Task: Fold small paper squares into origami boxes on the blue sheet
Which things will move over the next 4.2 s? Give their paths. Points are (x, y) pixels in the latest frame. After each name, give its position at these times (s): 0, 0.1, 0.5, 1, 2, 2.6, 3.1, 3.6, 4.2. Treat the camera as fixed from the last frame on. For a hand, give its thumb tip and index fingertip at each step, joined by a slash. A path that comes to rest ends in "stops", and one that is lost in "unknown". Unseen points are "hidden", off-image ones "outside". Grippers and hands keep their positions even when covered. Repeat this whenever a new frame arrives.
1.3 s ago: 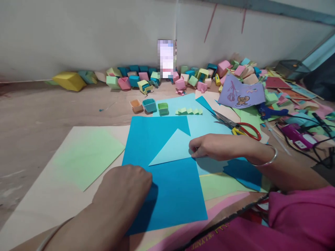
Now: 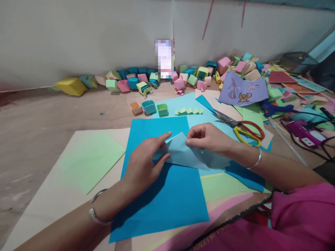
light blue paper square: (182, 151) (181, 148) (175, 148) (175, 138) (171, 145) (171, 148) stops
left hand: (168, 152)/(171, 136) (165, 151)/(169, 144) (153, 156)/(160, 163) (156, 143)/(164, 140) (157, 160)/(151, 162) (161, 154)/(151, 165) stops
right hand: (186, 144)/(189, 144) (185, 144)/(189, 147) (192, 133)/(178, 135) (193, 140)/(189, 142) (183, 138)/(193, 141) stops

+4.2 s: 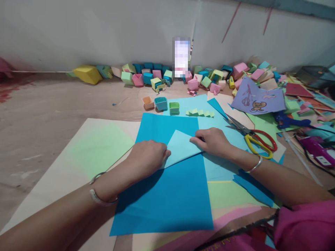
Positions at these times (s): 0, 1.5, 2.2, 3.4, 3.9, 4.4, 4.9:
light blue paper square: (180, 147) (187, 145) (190, 143) (190, 144) (190, 143) (190, 144) (179, 152)
left hand: (169, 152)/(159, 161) (184, 158)/(189, 145) (183, 154)/(194, 147) (183, 155)/(193, 147) (184, 157)/(193, 147) (183, 154)/(193, 148) (181, 156)/(191, 149)
right hand: (191, 139)/(200, 144) (196, 135)/(202, 139) (210, 145)/(215, 146) (219, 166)/(205, 157) (214, 160)/(201, 153) (197, 168)/(187, 163) (186, 172)/(182, 169)

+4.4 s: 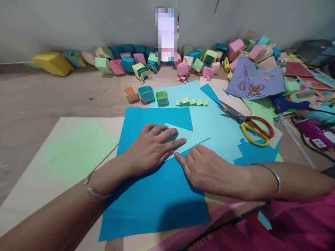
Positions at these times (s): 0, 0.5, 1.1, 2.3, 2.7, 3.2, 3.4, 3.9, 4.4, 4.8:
light blue paper square: (181, 139) (169, 147) (162, 152) (160, 153) (175, 146) (173, 151) (177, 155) (178, 156) (182, 136) (179, 131)
left hand: (173, 150)/(184, 142) (171, 152)/(182, 143) (168, 149)/(180, 144) (166, 151)/(179, 142) (165, 154)/(163, 130) (166, 155)/(167, 130) (168, 158)/(168, 130) (168, 157)/(162, 153) (160, 138)/(157, 140) (161, 137)/(157, 141)
right hand: (189, 164)/(178, 159) (177, 169)/(174, 165) (174, 168)/(159, 166) (176, 173)/(138, 175) (187, 148)/(183, 131) (178, 144)/(173, 126) (174, 144)/(172, 121) (178, 145)/(175, 136) (185, 122)/(188, 121) (188, 114)/(188, 114)

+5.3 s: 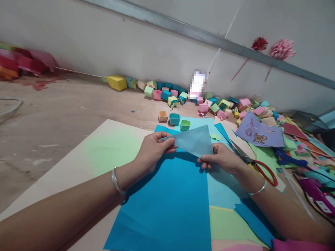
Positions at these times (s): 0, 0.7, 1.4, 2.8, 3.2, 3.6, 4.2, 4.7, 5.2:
light blue paper square: (196, 141) (184, 134) (189, 136) (195, 169) (198, 173) (195, 158) (191, 153) (195, 147) (199, 148)
left hand: (176, 140)/(172, 139) (194, 151)/(189, 168) (166, 118)/(173, 124) (177, 135)/(171, 145) (182, 149)/(177, 147) (177, 143)/(173, 145) (174, 131)/(174, 137) (184, 143)/(181, 129) (180, 157)/(180, 157)
right hand: (200, 156)/(200, 157) (194, 163)/(196, 172) (195, 159)/(201, 170) (200, 153)/(199, 157) (199, 154)/(198, 157) (205, 142)/(205, 148) (202, 150)/(202, 153) (205, 144)/(207, 148) (212, 138)/(203, 136)

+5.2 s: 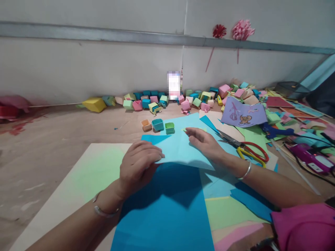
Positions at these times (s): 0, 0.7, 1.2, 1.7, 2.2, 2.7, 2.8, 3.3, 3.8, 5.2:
light blue paper square: (181, 149) (174, 144) (176, 150) (174, 141) (175, 139) (174, 144) (173, 146) (175, 150) (175, 150) (177, 163)
left hand: (164, 163)/(161, 164) (162, 147)/(156, 156) (160, 146)/(159, 148) (155, 147)/(155, 142) (161, 148)/(157, 135) (159, 147)/(153, 140) (159, 148)/(153, 134) (159, 148)/(158, 147) (157, 145)/(158, 145) (160, 158)/(164, 161)
right hand: (189, 136)/(185, 136) (189, 144)/(190, 145) (190, 144)/(190, 141) (190, 148)/(184, 132) (191, 134)/(199, 140) (190, 137)/(203, 144) (190, 138)/(202, 145) (190, 139)/(189, 136) (191, 137)/(191, 139) (192, 149)/(192, 152)

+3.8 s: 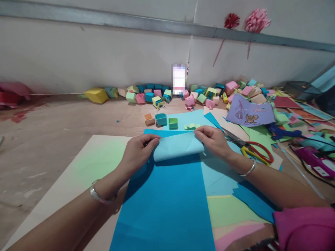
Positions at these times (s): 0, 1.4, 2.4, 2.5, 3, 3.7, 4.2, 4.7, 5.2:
light blue paper square: (178, 146) (179, 159) (180, 158) (180, 158) (181, 161) (177, 165) (178, 164) (179, 164) (182, 161)
left hand: (160, 140)/(161, 140) (163, 153)/(166, 156) (173, 151)/(171, 155) (176, 149)/(171, 152) (179, 151)/(186, 150) (183, 159)/(185, 152) stops
right hand: (196, 134)/(195, 136) (195, 146)/(195, 149) (194, 146)/(189, 148) (194, 146)/(189, 148) (194, 146)/(189, 148) (185, 162)/(185, 163) (184, 173)/(186, 171) (187, 177)/(190, 175) (201, 176)/(191, 171)

